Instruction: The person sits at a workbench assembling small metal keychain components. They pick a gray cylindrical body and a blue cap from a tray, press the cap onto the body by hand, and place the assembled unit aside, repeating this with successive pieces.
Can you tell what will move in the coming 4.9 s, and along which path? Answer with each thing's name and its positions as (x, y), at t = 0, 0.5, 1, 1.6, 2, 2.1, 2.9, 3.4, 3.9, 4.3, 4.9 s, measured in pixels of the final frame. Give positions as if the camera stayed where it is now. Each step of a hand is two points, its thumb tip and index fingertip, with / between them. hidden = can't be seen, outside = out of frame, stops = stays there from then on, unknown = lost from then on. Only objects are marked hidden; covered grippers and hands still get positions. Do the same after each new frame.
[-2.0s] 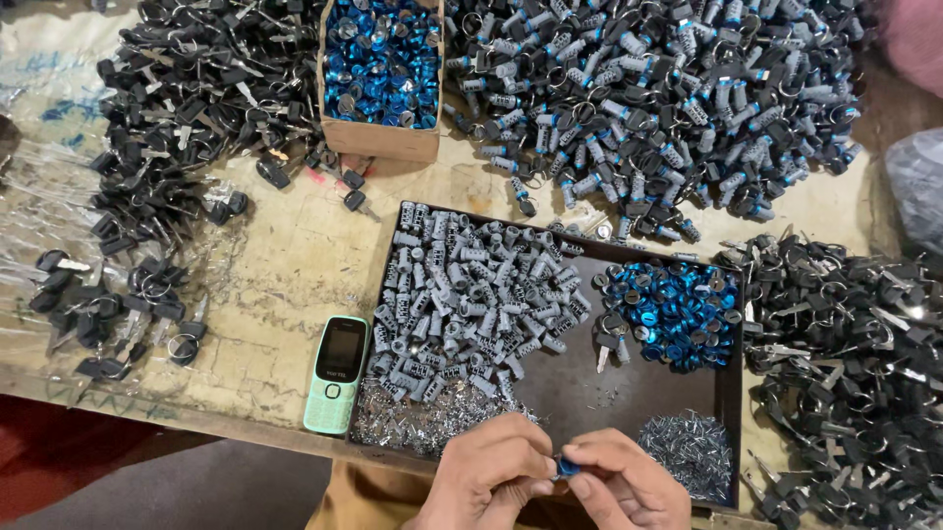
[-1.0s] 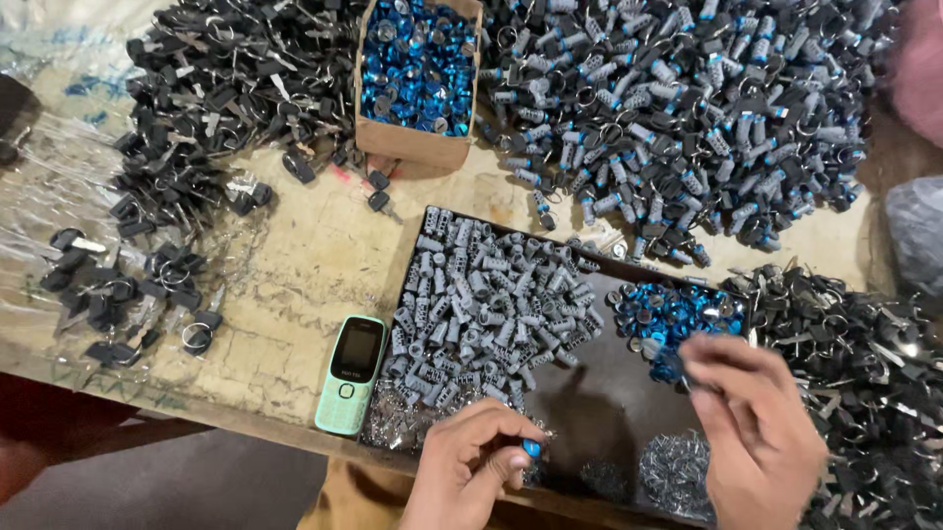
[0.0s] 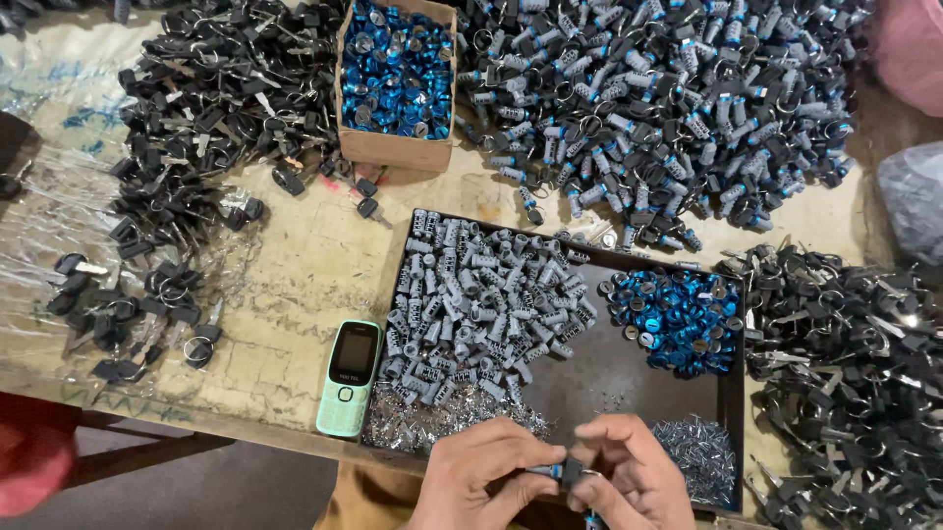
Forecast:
left hand: (545, 484)/(548, 454) (524, 496)/(527, 436) (476, 450)/(472, 446) (443, 429)/(452, 438) (507, 488)/(506, 482) (519, 491)/(515, 487) (510, 471)/(496, 464) (513, 466)/(498, 462) (511, 470)/(499, 464) (559, 483)/(549, 483) (551, 474)/(541, 477)
right hand: (581, 479)/(585, 428) (564, 478)/(565, 463) (536, 447)/(553, 384) (511, 436)/(494, 421) (545, 496)/(542, 477) (551, 505)/(547, 485) (639, 410)/(630, 392) (640, 414)/(643, 398) (659, 406)/(663, 398) (577, 486)/(581, 479) (576, 478)/(572, 464)

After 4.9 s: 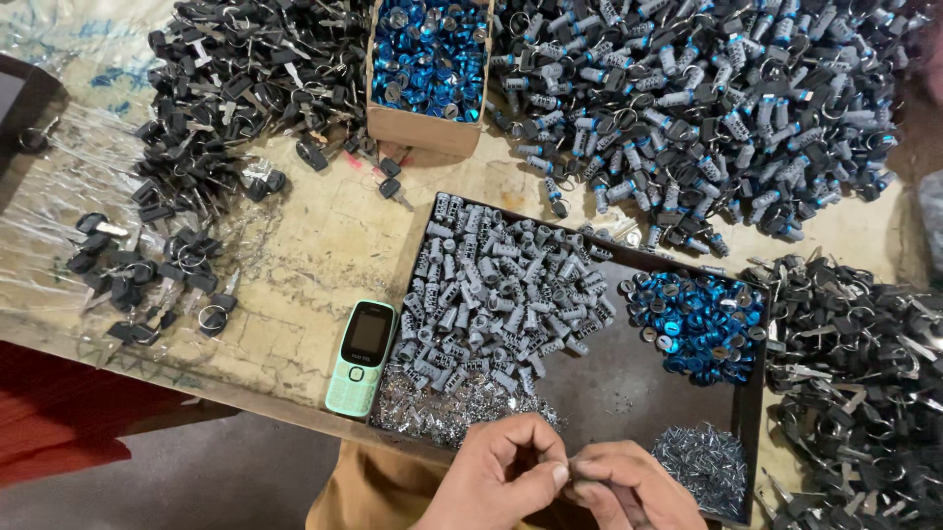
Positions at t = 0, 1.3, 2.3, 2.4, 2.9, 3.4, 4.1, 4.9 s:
left hand: (565, 470)/(555, 472) (567, 472)/(559, 471) (582, 492)/(573, 491) (597, 492)/(589, 493) (594, 473)/(591, 475) (596, 469)/(588, 468) (614, 473)/(605, 472) (613, 482)/(605, 480)
right hand: (588, 477)/(584, 462) (712, 475)/(720, 449) (776, 478)/(768, 480) (716, 487)/(716, 487) (608, 482)/(619, 482) (605, 479)/(619, 474) (625, 487)/(634, 480) (618, 489)/(631, 484)

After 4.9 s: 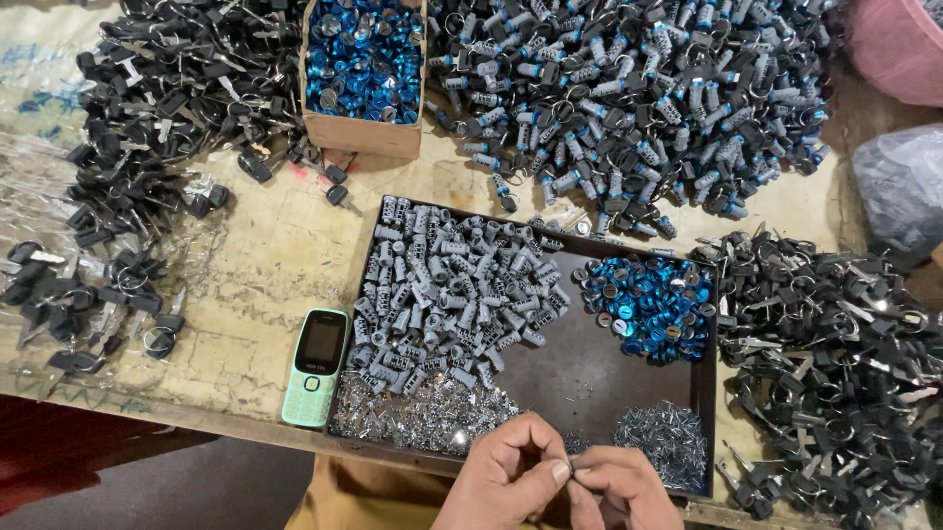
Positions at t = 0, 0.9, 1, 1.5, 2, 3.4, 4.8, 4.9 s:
gray lock cylinder body: hidden hidden hidden hidden hidden (527, 455) (521, 474) (521, 473)
left hand: (564, 467)/(555, 466) (557, 461)/(548, 462) (556, 459)/(547, 460) (543, 451)/(533, 450) (541, 472)/(532, 470) (501, 455)/(493, 457) (508, 481)/(488, 468) (510, 480)/(489, 470)
right hand: (576, 475)/(588, 468) (579, 477)/(582, 470) (579, 476)/(581, 469) (684, 448)/(698, 428) (561, 477)/(568, 467) (525, 457)/(531, 434) (519, 465)/(534, 454) (521, 462)/(536, 457)

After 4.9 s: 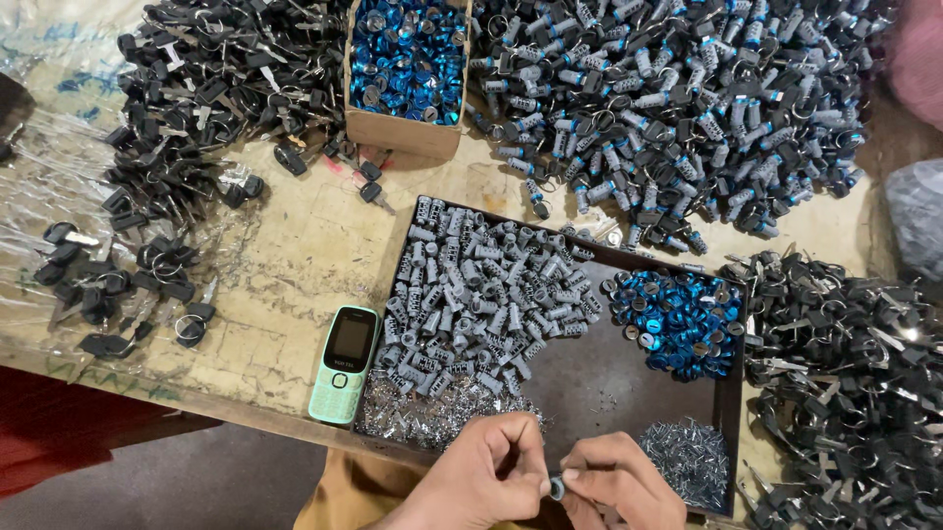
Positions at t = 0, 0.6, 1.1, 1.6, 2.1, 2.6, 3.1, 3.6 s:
gray lock cylinder body: (557, 486) (565, 469) (557, 459) (547, 449) (532, 463) (558, 438) (567, 438) (568, 438)
blue metal cap: (632, 333) (632, 333) (627, 331) (556, 460) (534, 463) (558, 438) stops
black-headed keys on a ring: hidden hidden hidden hidden hidden hidden (788, 388) (900, 418)
left hand: (544, 492)/(524, 481) (556, 479)/(549, 481) (510, 448)/(507, 431) (545, 476)/(534, 460) (541, 485)/(543, 423) (572, 453)/(564, 433) (584, 449)/(575, 429) (578, 447)/(576, 428)
right hand: (555, 474)/(574, 471) (557, 464)/(581, 471) (633, 340)/(633, 328) (568, 475)/(568, 431) (555, 490)/(552, 461) (728, 426)/(746, 385) (806, 408)/(809, 387) (910, 414)/(917, 410)

